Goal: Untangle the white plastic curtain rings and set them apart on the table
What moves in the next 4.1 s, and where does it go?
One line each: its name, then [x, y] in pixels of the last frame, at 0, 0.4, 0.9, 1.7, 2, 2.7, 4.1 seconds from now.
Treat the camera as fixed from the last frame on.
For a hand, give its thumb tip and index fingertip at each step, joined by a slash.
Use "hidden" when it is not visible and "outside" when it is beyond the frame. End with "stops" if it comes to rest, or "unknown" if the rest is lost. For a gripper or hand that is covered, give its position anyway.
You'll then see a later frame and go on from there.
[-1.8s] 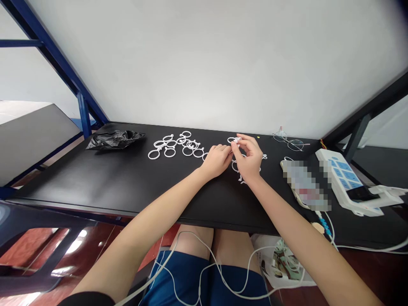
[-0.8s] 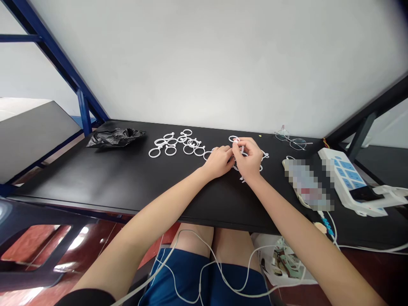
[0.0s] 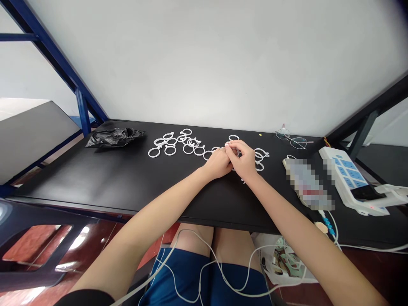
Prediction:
left hand: [231, 161]/[236, 160] [231, 161]/[234, 161] [232, 161]/[236, 161] [233, 157]/[236, 160] [235, 150]/[234, 153] [232, 140]/[228, 154] [230, 145]/[231, 150]
right hand: [228, 146]/[226, 150] [228, 146]/[227, 151] [227, 147]/[226, 152] [230, 146]/[230, 152] [237, 142]/[234, 147] [233, 144]/[231, 145] [235, 149]/[239, 153]

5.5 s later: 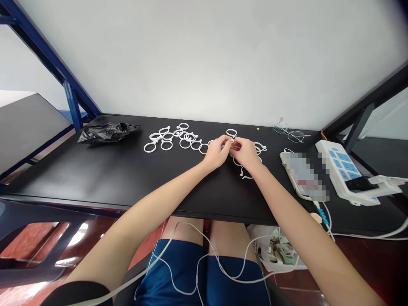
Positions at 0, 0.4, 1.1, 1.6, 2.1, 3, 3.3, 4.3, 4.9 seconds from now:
left hand: [230, 141]/[234, 144] [233, 141]/[236, 145] [233, 147]/[234, 148] [233, 147]/[234, 147] [233, 148]/[233, 148] [233, 148]/[234, 149] [232, 148]/[233, 149] [233, 146]/[231, 148] [224, 137]/[222, 144]
right hand: [228, 148]/[232, 150] [229, 148]/[230, 150] [232, 150]/[233, 151] [232, 150]/[232, 151] [232, 151]/[231, 151] [231, 151]/[230, 151] [231, 151]/[230, 151] [231, 150]/[231, 150] [225, 141]/[224, 140]

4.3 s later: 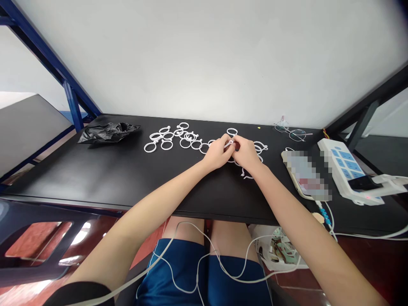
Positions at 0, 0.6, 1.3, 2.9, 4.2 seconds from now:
left hand: [233, 145]/[232, 148] [224, 137]/[223, 144] [220, 131]/[222, 140] [225, 129]/[226, 146] [227, 134]/[223, 151]
right hand: [231, 149]/[232, 150] [225, 140]/[225, 139] [222, 143]/[221, 140] [228, 136]/[227, 140] [229, 138]/[231, 156]

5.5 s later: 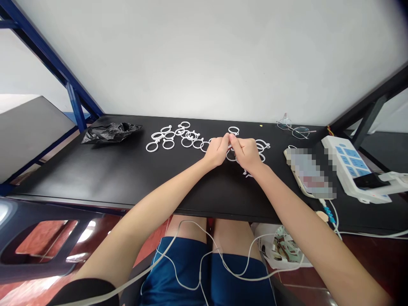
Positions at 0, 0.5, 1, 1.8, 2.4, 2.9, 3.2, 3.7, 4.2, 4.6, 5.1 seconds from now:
white plastic curtain ring: [229, 144] [227, 139] [216, 137] [214, 139] stops
white plastic curtain ring: [232, 156] [232, 156] [227, 152] [227, 152] [238, 142] [233, 144] [231, 141] [232, 138] [232, 141] [233, 144] [233, 145]
left hand: [229, 132]/[224, 149] [224, 130]/[222, 144] [217, 127]/[214, 141] [210, 122]/[206, 138] [237, 146]/[232, 153] [234, 151]/[228, 157] [233, 149]/[227, 156] [234, 144]/[228, 152] [233, 145]/[228, 153] stops
right hand: [231, 136]/[231, 155] [229, 136]/[242, 152] [225, 151]/[236, 154] [235, 153]/[239, 152] [241, 146]/[243, 146] [238, 142]/[237, 143] [238, 139]/[237, 141] [237, 136]/[240, 140] [235, 142]/[237, 142] [235, 149]/[232, 147] [234, 149]/[232, 147]

